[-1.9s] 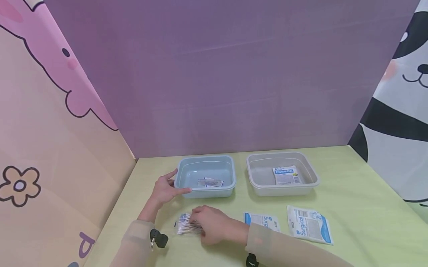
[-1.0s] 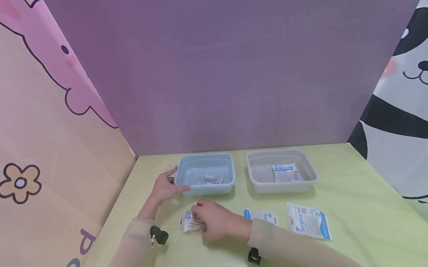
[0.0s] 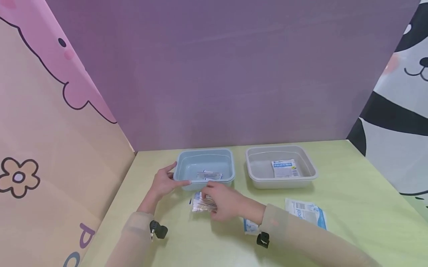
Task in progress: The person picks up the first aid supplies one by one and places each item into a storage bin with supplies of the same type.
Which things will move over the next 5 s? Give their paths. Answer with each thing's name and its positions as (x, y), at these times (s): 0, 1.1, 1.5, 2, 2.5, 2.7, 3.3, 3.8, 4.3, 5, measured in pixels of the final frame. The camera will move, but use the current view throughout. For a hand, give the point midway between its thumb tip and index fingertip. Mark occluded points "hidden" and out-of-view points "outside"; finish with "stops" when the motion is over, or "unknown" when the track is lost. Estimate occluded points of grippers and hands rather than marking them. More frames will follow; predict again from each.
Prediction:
clear bag of cotton swabs: (204, 202) (213, 179) (214, 175) (211, 171) (210, 168) (210, 168) (208, 166) (207, 165) (204, 166) (204, 167)
right hand: (217, 203) (226, 181) (227, 177) (225, 171) (224, 168) (224, 167) (221, 165) (219, 164) (217, 165) (216, 166)

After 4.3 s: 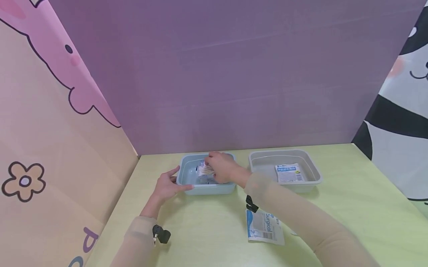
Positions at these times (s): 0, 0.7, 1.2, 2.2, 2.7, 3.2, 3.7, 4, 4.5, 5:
right hand: (219, 169) (219, 170) (218, 171) (219, 172) (219, 167) (222, 165) (226, 163) (230, 161) (235, 160) (240, 157)

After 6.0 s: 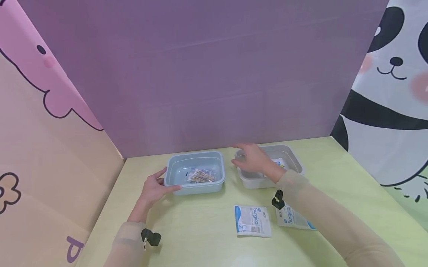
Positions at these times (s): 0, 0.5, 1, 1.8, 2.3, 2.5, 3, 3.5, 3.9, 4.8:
left hand: (183, 175) (183, 175) (182, 175) (184, 167) (200, 169) (203, 170) (208, 173) (216, 174) (225, 176) (240, 183)
right hand: (240, 152) (247, 151) (255, 152) (260, 151) (265, 150) (268, 150) (275, 151) (284, 153) (290, 156) (294, 160)

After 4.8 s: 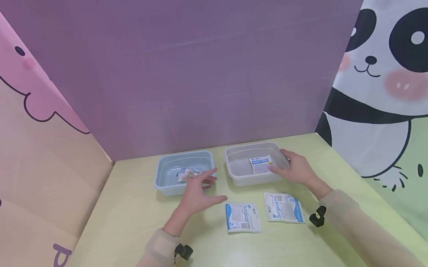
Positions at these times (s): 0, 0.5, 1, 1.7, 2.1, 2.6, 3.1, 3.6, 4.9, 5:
white and blue surgical packet: (243, 218) (243, 218) (243, 218) (243, 218) (243, 218) (243, 218) (243, 219) (244, 208) (245, 165) (247, 165)
left hand: (230, 181) (234, 186) (238, 190) (245, 196) (248, 201) (252, 208) (251, 214) (251, 204) (251, 166) (251, 165)

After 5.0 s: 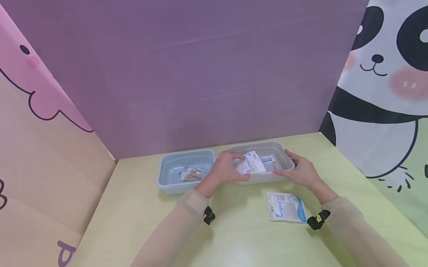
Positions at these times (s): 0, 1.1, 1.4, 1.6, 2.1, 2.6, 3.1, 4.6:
white and blue surgical packet: (249, 164) (259, 155) (261, 155) (262, 155) (263, 155) (263, 156) (262, 157) (262, 160)
left hand: (254, 165) (262, 157) (263, 157) (265, 157) (265, 157) (266, 158) (266, 159) (266, 161)

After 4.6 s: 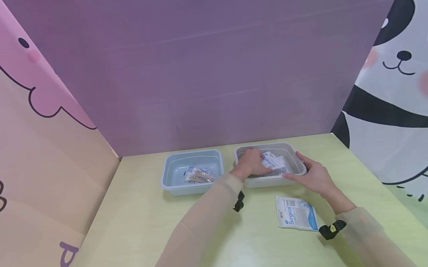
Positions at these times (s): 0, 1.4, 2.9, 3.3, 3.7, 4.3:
left hand: (274, 163) (282, 155) (297, 185) (298, 192) (299, 195) (300, 200)

